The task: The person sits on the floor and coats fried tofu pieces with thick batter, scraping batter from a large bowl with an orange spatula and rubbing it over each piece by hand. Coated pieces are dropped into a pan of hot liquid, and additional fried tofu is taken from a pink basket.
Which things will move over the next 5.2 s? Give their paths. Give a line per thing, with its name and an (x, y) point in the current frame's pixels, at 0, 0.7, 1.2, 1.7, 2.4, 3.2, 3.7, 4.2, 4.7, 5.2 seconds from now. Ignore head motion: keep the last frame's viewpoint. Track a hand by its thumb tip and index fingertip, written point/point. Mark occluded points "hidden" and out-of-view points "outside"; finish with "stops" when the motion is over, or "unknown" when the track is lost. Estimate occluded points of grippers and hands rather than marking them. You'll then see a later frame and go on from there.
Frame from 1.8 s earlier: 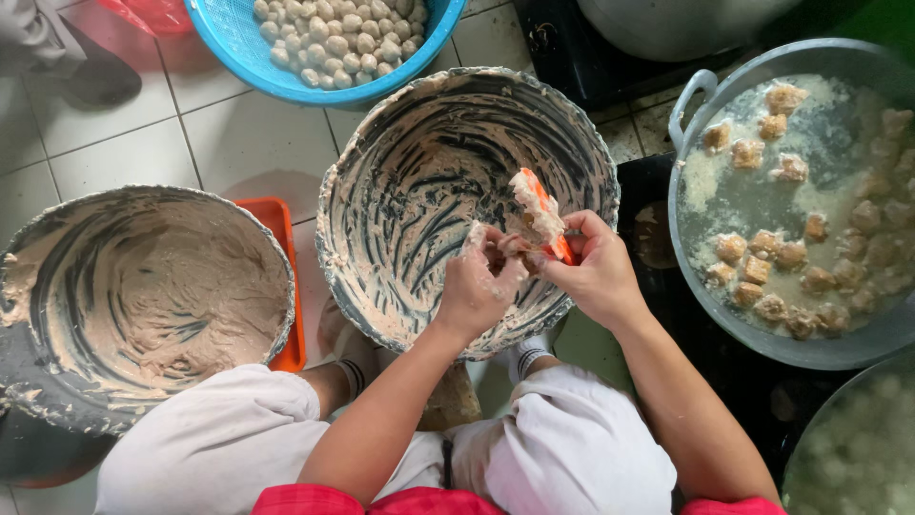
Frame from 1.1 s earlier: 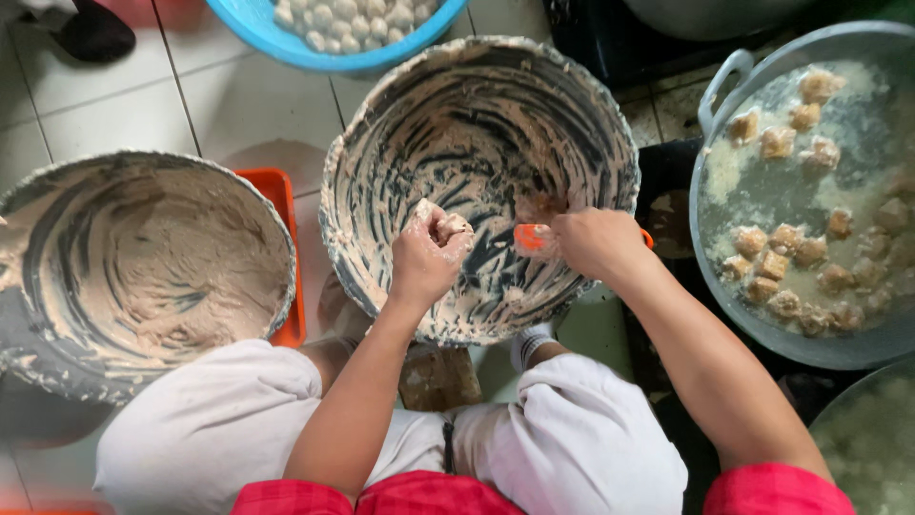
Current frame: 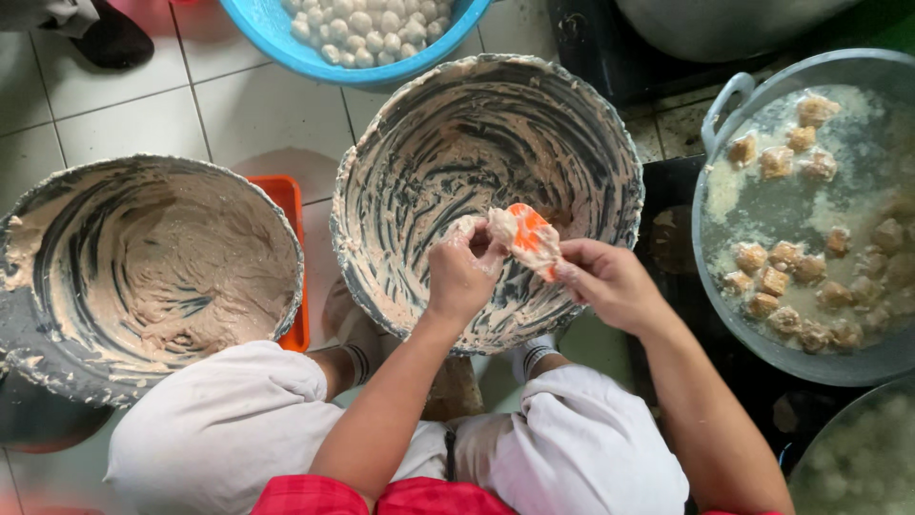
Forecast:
orange spatula: (543, 248) (571, 240) (588, 235) (535, 283) (514, 305) (545, 259) (600, 264) (565, 261) (567, 282) (590, 275)
fried tofu piece: (483, 237) (510, 226) (481, 232) (451, 231) (459, 233) (499, 241) (509, 242) (545, 272) (507, 266) (510, 253)
left hand: (502, 235)/(499, 225) (511, 219)/(521, 217) (479, 238)/(475, 243) (454, 238)/(457, 237) (460, 240)/(462, 240) (498, 252)/(507, 234) (504, 254)/(513, 244) (547, 288)/(543, 267) (519, 271)/(515, 271) (492, 251)/(498, 251)
right hand: (562, 268)/(549, 258) (591, 271)/(576, 243) (584, 238)/(589, 245) (540, 285)/(538, 286) (531, 309)/(523, 304) (574, 281)/(558, 248) (619, 279)/(603, 252) (595, 289)/(578, 271) (605, 296)/(578, 274) (622, 284)/(585, 261)

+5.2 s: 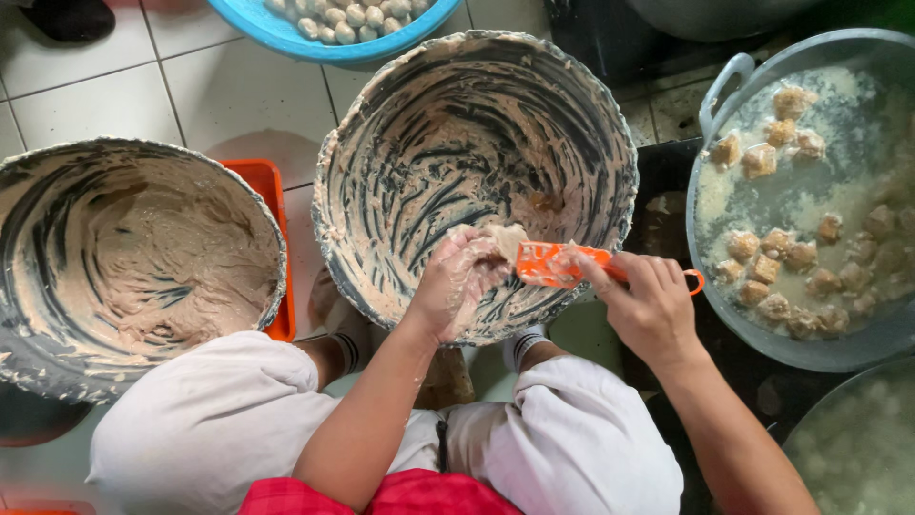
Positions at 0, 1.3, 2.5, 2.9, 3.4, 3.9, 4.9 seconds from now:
orange spatula: (583, 267) (537, 271) (630, 213) (851, 225) (782, 258) (572, 222) (460, 259)
fried tofu piece: (500, 245) (454, 231) (567, 236) (775, 246) hidden hidden hidden
fried tofu piece: hidden hidden hidden hidden hidden (429, 217) (401, 217)
left hand: (482, 243)/(488, 242) (454, 238)/(449, 239) (552, 238)/(541, 230) (604, 208)/(603, 198) (543, 205)/(543, 194) (449, 224)/(430, 193) (414, 227)/(409, 206)
right hand: (616, 277)/(578, 253) (571, 273)/(551, 259) (569, 261)/(596, 236) (774, 237)/(797, 225) (772, 287)/(765, 289) (567, 219)/(574, 219) (450, 266)/(461, 265)

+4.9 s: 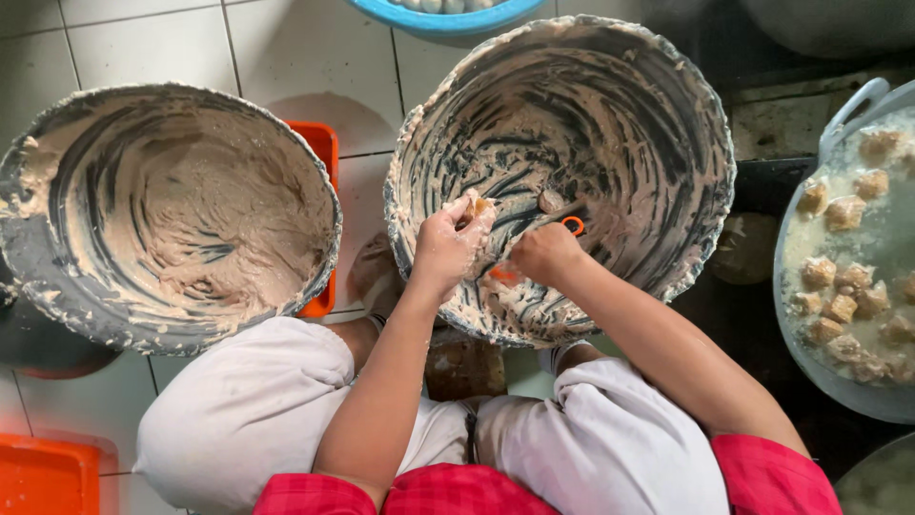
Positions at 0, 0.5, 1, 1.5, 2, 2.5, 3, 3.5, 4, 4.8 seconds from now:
orange spatula: (526, 257) (536, 288) (639, 241) (661, 214) (648, 237) (657, 232) (653, 230) (682, 253) (714, 285) (696, 267)
fried tofu piece: (476, 207) (480, 217) (553, 213) (619, 242) (621, 257) (622, 251) (613, 253) (621, 243) (618, 252) (630, 273)
left hand: (490, 219)/(484, 196) (472, 193)/(478, 203) (553, 236)/(558, 198) (609, 261)/(610, 225) (631, 269)/(636, 249) (617, 255)/(605, 244) (604, 251)/(596, 246) (628, 254)/(626, 244) (612, 248)/(608, 243) (612, 268)/(613, 246)
right hand: (515, 263)/(526, 263) (551, 292)/(526, 288) (650, 272)/(638, 246) (637, 259)/(653, 223) (637, 276)/(650, 240) (641, 275)/(653, 240) (636, 268)/(652, 241) (696, 291)/(705, 271) (734, 306)/(734, 286) (702, 297)/(705, 276)

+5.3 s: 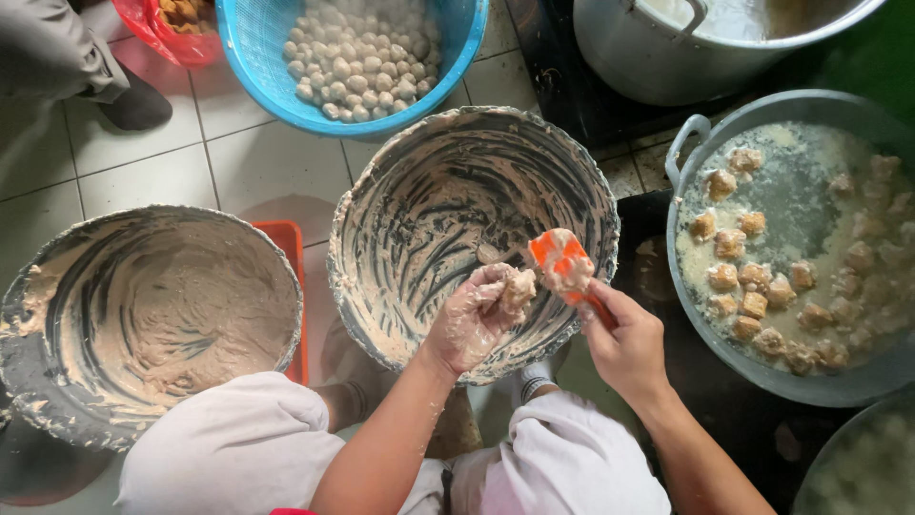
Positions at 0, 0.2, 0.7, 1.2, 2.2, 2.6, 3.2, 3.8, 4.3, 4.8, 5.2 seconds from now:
orange spatula: (573, 275) (563, 283) (597, 295) (598, 334) (635, 306) (578, 354) outside (496, 301) (495, 308) (511, 312) (527, 316)
fried tofu piece: (516, 289) (518, 288) (516, 286) (684, 231) hidden hidden hidden hidden hidden hidden hidden
left hand: (495, 287)/(506, 273) (500, 283)/(510, 270) (499, 280)/(509, 269) (668, 235)/(685, 227) (261, 140)/(178, 101) (233, 140)/(149, 109) (261, 143)/(191, 95) (274, 140)/(202, 99) (264, 142)/(193, 99) (261, 139)/(181, 97) (252, 72)/(162, 20)
right hand: (583, 311)/(585, 283) (578, 314)/(580, 292) (614, 310)/(601, 293) (602, 347)/(600, 322) (646, 331)/(649, 303) (622, 388)/(598, 346) outside (499, 321)/(501, 319) (498, 323)/(503, 319) (522, 324)/(521, 319) (532, 325)/(525, 314)

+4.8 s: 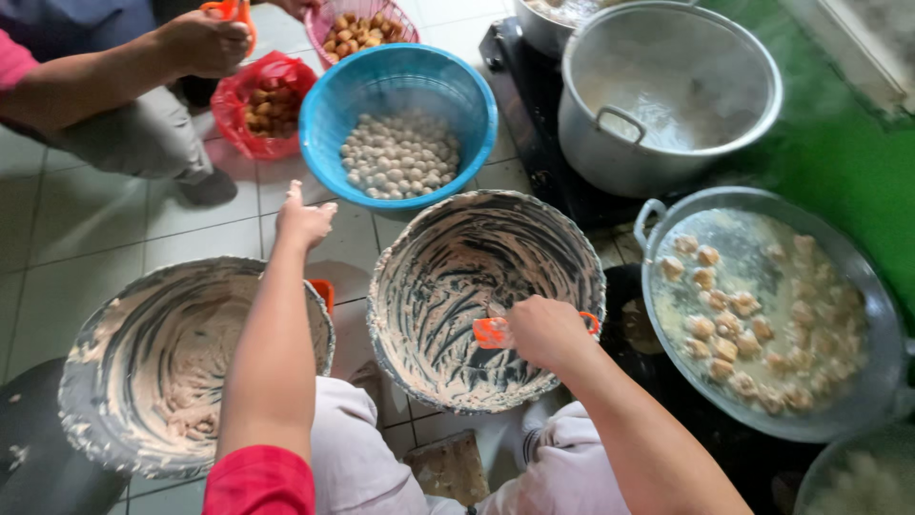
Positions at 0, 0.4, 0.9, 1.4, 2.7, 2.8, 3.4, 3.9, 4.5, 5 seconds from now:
orange spatula: (522, 330) (535, 330) (553, 319) (537, 315) (581, 274) (570, 276) (520, 334) (488, 352) (511, 304) (524, 300)
handful of fried tofu pieces: hidden hidden hidden (312, 181) (499, 285) stops
fried tofu piece: hidden hidden hidden hidden hidden hidden (456, 296) (449, 297) (474, 298) (487, 299)
left hand: (339, 199)/(287, 170) (348, 153)/(296, 121) (306, 161)/(302, 103) (306, 154)/(301, 159) (504, 261)/(486, 246) (496, 271)/(485, 252) (453, 300)/(447, 306) (439, 305)/(443, 299) (485, 303)/(472, 303) (494, 303)/(486, 302)
right hand: (531, 339)/(530, 337) (540, 336)/(533, 329) (562, 323)/(555, 317) (545, 317)/(536, 311) (554, 280)/(556, 284) (549, 281)/(552, 283) (513, 329)/(514, 330) (496, 354)/(482, 360) (528, 320)/(521, 311) (535, 319)/(533, 302)

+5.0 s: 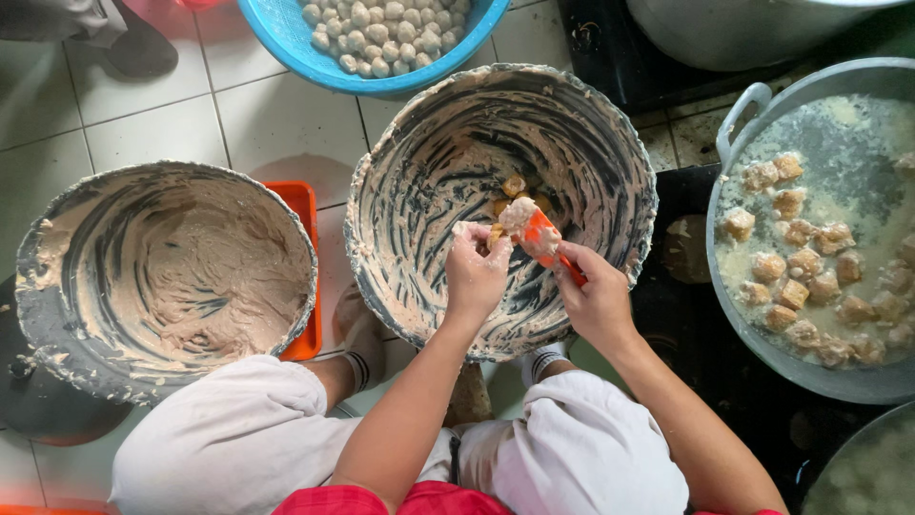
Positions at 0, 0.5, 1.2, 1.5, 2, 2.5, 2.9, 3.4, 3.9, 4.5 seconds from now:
orange spatula: (546, 242) (566, 258) (466, 291) (480, 277) (524, 249) (560, 238) (600, 229) (887, 235) (628, 191) (540, 286)
fried tofu piece: (496, 236) (481, 230) (418, 244) (430, 241) (448, 246) (477, 247) (573, 257) (830, 226) hidden hidden
fried tofu piece: hidden hidden hidden hidden hidden hidden hidden hidden (479, 201) (459, 233)
left hand: (505, 239)/(495, 237) (459, 230)/(465, 225) (419, 246)/(416, 250) (422, 243)/(425, 241) (427, 241)/(444, 236) (459, 249)/(465, 245) (561, 262)/(564, 251) (513, 198)/(518, 178) (483, 195)/(480, 184) (460, 233)/(449, 229)
right hand: (559, 268)/(558, 245) (582, 277)/(563, 253) (458, 302)/(470, 302) (502, 277)/(484, 268) (554, 270)/(523, 249) (574, 261)/(574, 236) (576, 273)/(598, 239) (843, 254)/(852, 241) (594, 198)/(600, 198) (541, 297)/(536, 283)

